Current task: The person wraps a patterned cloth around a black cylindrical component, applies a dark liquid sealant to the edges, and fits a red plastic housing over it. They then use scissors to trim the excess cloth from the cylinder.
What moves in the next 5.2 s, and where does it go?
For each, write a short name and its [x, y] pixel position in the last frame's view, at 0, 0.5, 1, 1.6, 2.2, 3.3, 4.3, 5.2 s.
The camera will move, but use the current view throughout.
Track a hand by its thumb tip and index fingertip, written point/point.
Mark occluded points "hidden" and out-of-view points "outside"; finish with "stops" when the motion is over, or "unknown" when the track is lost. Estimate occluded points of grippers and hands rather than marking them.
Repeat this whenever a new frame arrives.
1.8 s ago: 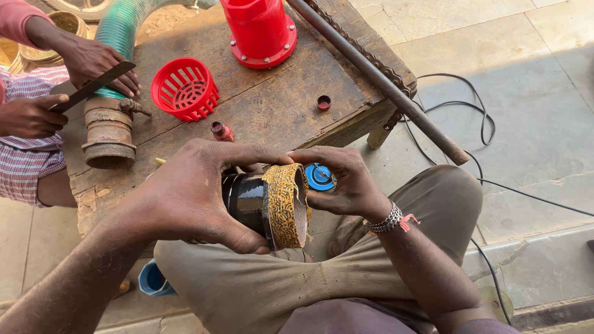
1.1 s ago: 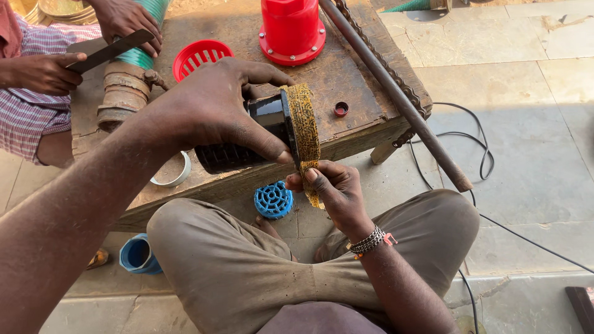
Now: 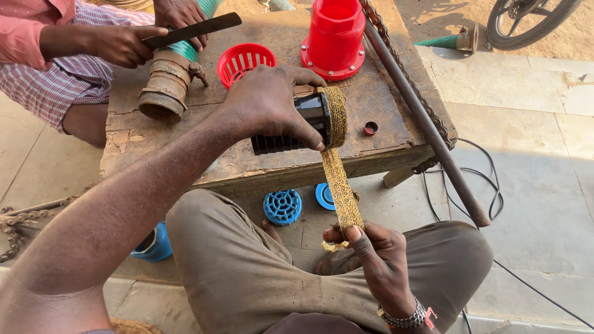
black cylindrical hose connector: [299, 124] [301, 119] [312, 133] [329, 198] [329, 218] [323, 230] [287, 176] [295, 158]
yellow patterned cloth strip: [335, 153] [334, 163] [350, 192] [360, 164] [359, 198] [362, 226] [326, 168] [327, 170]
left hand: [312, 153]/[314, 87] [307, 153]/[315, 85] [309, 167]/[322, 102] [315, 223]/[345, 174] [321, 236]/[352, 189] [318, 263]/[346, 193] [306, 194]/[312, 140] [309, 188]/[305, 125]
right hand: [351, 231]/[334, 227] [375, 264]/[359, 258] [459, 317]/[408, 283] [394, 73]/[374, 80] [382, 128]/[368, 135] [343, 219]/[351, 192] [325, 203]/[318, 203] [343, 225]/[334, 221]

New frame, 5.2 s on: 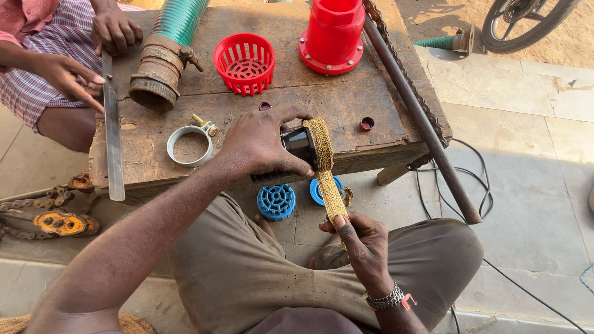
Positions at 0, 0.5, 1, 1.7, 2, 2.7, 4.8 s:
black cylindrical hose connector: [294, 150] [302, 142] [301, 141] [323, 170] [328, 192] [327, 213] hidden
yellow patterned cloth strip: [324, 165] [325, 172] [331, 182] [343, 189] [348, 188] [349, 206] hidden
left hand: [307, 181]/[306, 118] [310, 173]/[311, 112] [308, 170]/[313, 112] [321, 192]/[338, 144] [322, 210]/[344, 164] [321, 234]/[336, 182] [336, 235]/[336, 202]
right hand: [338, 220]/[328, 215] [347, 240]/[330, 243] [368, 262]/[353, 265] [376, 230]/[359, 228] [380, 184]/[367, 178] [360, 177]/[348, 181] [327, 211]/[314, 204]

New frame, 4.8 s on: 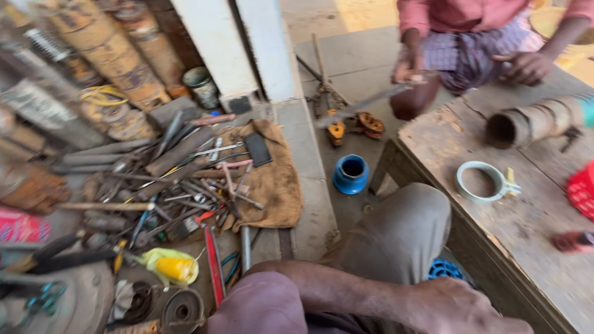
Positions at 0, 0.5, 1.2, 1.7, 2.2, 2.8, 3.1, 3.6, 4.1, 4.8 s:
black cylindrical hose connector: hidden [482, 330] [493, 329] [501, 327] [504, 325] [509, 323] [503, 319] [499, 314] [531, 322] [501, 311]
left hand: outside outside/[519, 316] [463, 326]/outside outside [480, 331]/outside [495, 330]/outside [495, 331]/outside [481, 331]/outside [508, 326]/outside [501, 304]/[534, 316]
right hand: [517, 331]/[496, 302] outside/[528, 333] outside outside outside outside outside outside outside outside

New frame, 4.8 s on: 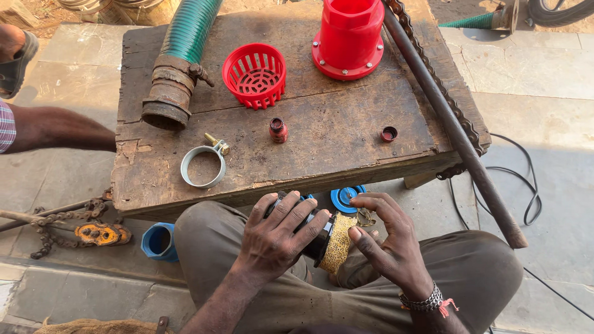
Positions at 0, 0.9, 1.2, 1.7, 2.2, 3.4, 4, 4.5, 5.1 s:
black cylindrical hose connector: [311, 234] [316, 244] [315, 246] [310, 236] [315, 218] [328, 146] stops
yellow patterned cloth strip: [338, 243] [339, 253] [337, 254] [331, 240] [337, 221] [351, 152] stops
small red sealant bottle: [278, 132] [278, 132] [278, 132] [278, 132] [278, 132] [278, 132] [279, 114] [355, 94] [346, 109]
left hand: [311, 226]/[324, 211] [314, 234]/[329, 224] [313, 236]/[329, 223] [316, 246]/[319, 210] [315, 229]/[324, 192] [295, 143]/[276, 88] [294, 122]/[282, 104] [355, 109]/[357, 88] [345, 131]/[353, 92]
right hand: [351, 232]/[353, 207] [348, 231]/[357, 236] [346, 221]/[355, 219] [329, 262]/[337, 226] [356, 238]/[347, 197] [387, 196]/[389, 179] [393, 174]/[403, 153] [379, 143]/[386, 103] [387, 120]/[394, 90]

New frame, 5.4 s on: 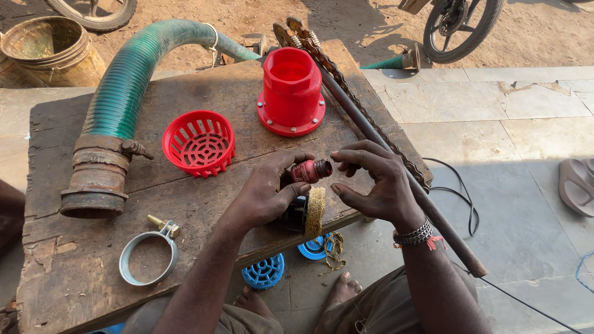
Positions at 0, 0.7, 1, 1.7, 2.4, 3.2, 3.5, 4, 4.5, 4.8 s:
small red sealant bottle: [310, 172] [313, 177] [313, 179] [314, 186] [315, 189] [315, 190] [316, 190] [317, 190] [316, 189] [316, 182]
left hand: [308, 189]/[312, 155] [308, 194]/[315, 160] [309, 196]/[315, 162] [310, 202]/[319, 171] [311, 206]/[322, 177] [312, 206]/[323, 180] [314, 205]/[321, 179] [316, 204]/[324, 180] [312, 203]/[325, 175] [312, 201]/[319, 170]
right hand: [336, 185]/[334, 156] [337, 183]/[333, 165] [338, 185]/[332, 166] [342, 193]/[336, 175] [341, 195]/[336, 177] [341, 196]/[331, 176] [342, 194]/[331, 174] [344, 192]/[331, 173] [349, 186]/[333, 172] [348, 186]/[338, 163]

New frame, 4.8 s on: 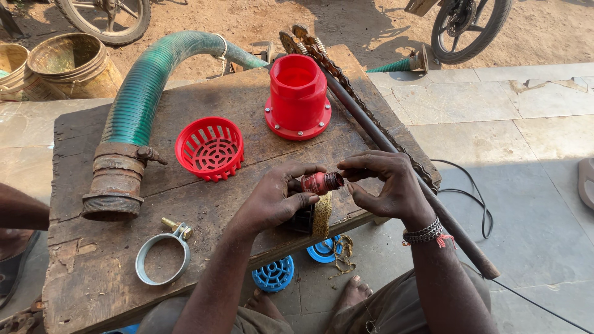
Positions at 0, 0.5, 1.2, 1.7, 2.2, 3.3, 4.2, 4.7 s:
small red sealant bottle: [320, 183] [319, 182] [316, 182] [317, 181] [320, 179] [321, 181] [301, 178] [222, 207]
sealant applicator dauber: hidden [341, 179] [341, 178] [343, 175] [346, 171] [354, 165] [375, 149] [401, 129]
left hand: [317, 201]/[323, 171] [320, 202]/[321, 169] [317, 201]/[317, 169] [320, 198]/[321, 168] [322, 196]/[321, 169] [322, 199]/[324, 172] [303, 199]/[303, 167] [232, 219]/[218, 201]
right hand: [352, 186]/[342, 163] [342, 189]/[341, 172] [348, 188]/[343, 169] [354, 183]/[350, 166] [364, 176]/[361, 159] [376, 170]/[374, 154] [397, 158]/[390, 144] [421, 142]/[412, 141]

